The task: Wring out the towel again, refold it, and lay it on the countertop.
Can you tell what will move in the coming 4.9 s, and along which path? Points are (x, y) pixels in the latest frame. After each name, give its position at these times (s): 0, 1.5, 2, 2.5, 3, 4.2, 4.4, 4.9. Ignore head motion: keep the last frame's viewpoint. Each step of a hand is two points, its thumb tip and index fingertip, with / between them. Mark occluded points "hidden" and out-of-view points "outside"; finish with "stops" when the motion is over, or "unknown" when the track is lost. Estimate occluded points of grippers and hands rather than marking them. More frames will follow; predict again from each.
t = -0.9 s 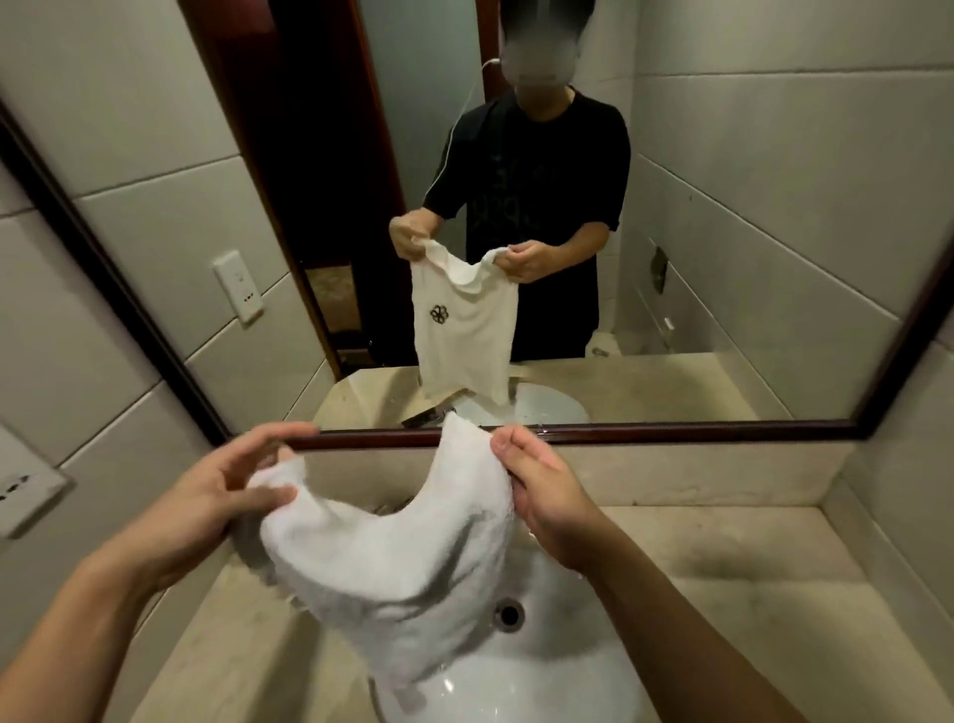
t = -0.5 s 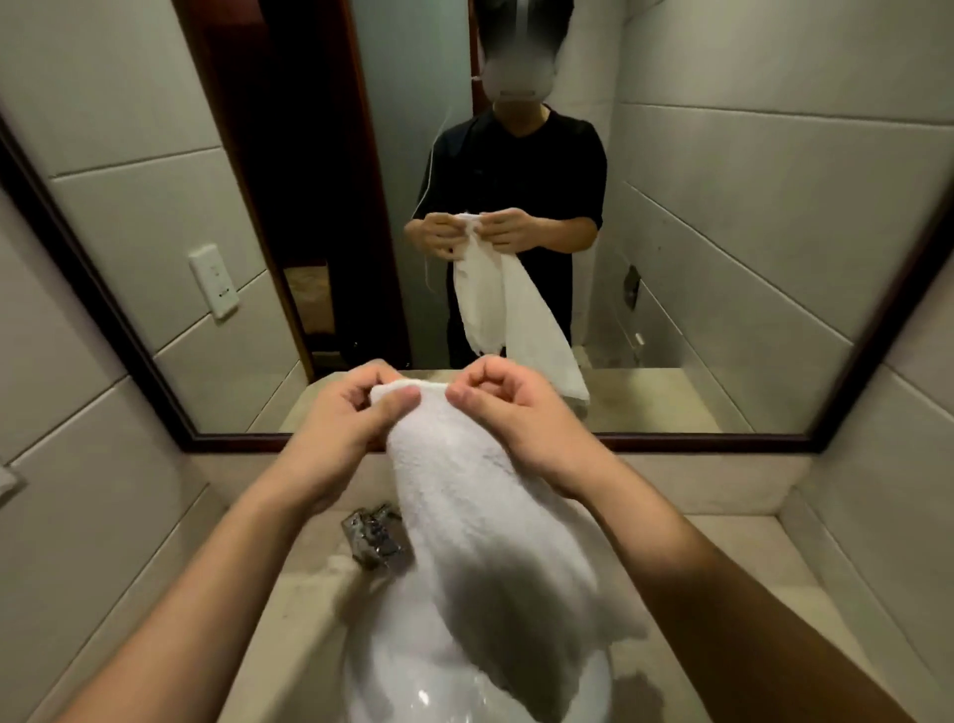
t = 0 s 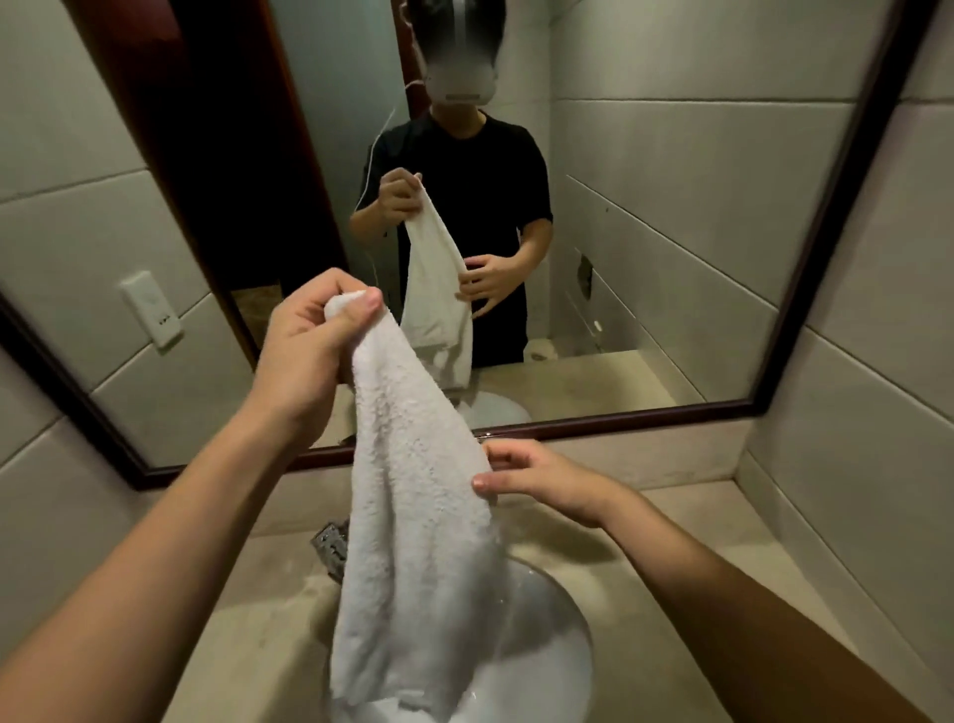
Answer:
white towel with flower emblem: (417, 522) (357, 469) (376, 565) (366, 549) (397, 542) (160, 568) (113, 548) outside
left hand: (378, 295)/(372, 319) (101, 395)/(81, 421) (357, 439)/(371, 438) (385, 450)/(364, 439) (386, 430)/(373, 428) (14, 513)/(41, 492) outside/(9, 510) outside
right hand: (468, 488)/(469, 483) (521, 321)/(544, 330) (366, 408)/(371, 432) (410, 356)/(342, 436) (429, 363)/(361, 425) (247, 458)/(257, 465) (203, 480)/(211, 482) outside

